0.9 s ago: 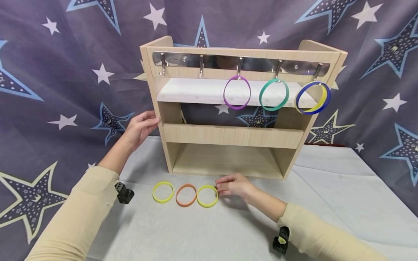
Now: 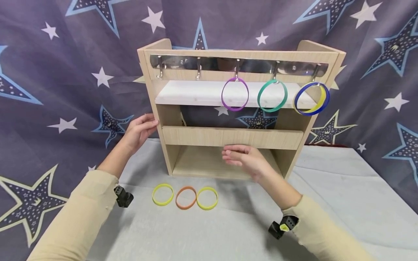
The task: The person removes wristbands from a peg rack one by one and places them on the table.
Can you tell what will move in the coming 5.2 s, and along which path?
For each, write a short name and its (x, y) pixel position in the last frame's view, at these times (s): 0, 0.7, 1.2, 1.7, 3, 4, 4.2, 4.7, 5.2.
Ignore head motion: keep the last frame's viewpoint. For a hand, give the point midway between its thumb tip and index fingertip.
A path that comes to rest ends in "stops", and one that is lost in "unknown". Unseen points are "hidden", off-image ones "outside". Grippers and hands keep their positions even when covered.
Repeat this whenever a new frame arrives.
purple wristband: (235, 94) (235, 94) (235, 94) (236, 94) (237, 92) (231, 107) (229, 113) (226, 123) (227, 131)
right hand: (222, 151) (230, 129) (232, 117) (235, 109) (235, 103) (234, 114) (233, 118) (232, 125) (232, 131)

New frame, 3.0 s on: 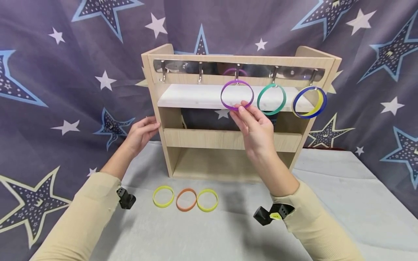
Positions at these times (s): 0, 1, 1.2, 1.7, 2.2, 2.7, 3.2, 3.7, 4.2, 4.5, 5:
purple wristband: (237, 96) (231, 110) (230, 116) (227, 126) (228, 134) (227, 140) (228, 147) (230, 154) (229, 163) (230, 171) (228, 183)
right hand: (235, 106) (234, 117) (234, 121) (232, 127) (233, 134) (233, 139) (232, 145) (234, 152) (234, 161) (234, 168) (233, 179)

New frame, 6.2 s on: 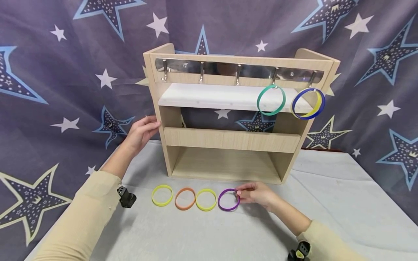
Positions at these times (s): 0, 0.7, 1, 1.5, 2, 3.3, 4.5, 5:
right hand: (232, 192) (237, 186) (239, 180) (243, 174) (248, 164) (261, 124) (275, 106) (269, 107)

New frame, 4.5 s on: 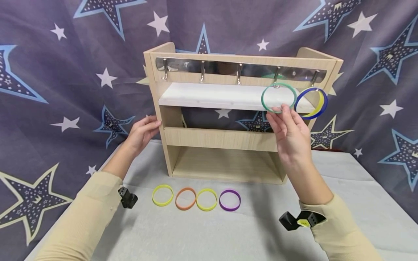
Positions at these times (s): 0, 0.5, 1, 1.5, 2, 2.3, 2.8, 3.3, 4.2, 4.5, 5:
green wristband: (279, 98) (270, 102) (259, 114) (254, 123) (255, 131) (254, 136) (253, 140) (254, 145) (252, 164) (251, 170) (251, 178)
right hand: (277, 106) (271, 106) (262, 118) (258, 128) (259, 134) (258, 136) (259, 140) (259, 142) (257, 160) (258, 166) (255, 175)

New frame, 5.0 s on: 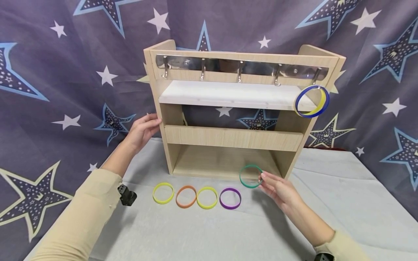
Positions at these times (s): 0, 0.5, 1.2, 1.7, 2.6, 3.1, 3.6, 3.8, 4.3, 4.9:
green wristband: (251, 176) (256, 188) (253, 200) stops
right hand: (256, 173) (259, 182) (254, 193) (257, 193) (264, 182) (270, 173) (279, 161) (282, 156) (294, 136) (312, 115)

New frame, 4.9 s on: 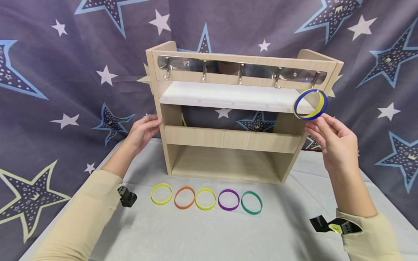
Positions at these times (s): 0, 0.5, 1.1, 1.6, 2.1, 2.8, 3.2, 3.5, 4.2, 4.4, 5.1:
blue wristband: (311, 104) (310, 104) (313, 104) (310, 105) (313, 103) (313, 111) (302, 123) (297, 130) (289, 146) (285, 151) (276, 172)
right hand: (311, 118) (310, 117) (314, 116) (309, 117) (314, 113) (316, 115) (305, 123) (302, 128) (293, 142) (289, 147) (279, 165)

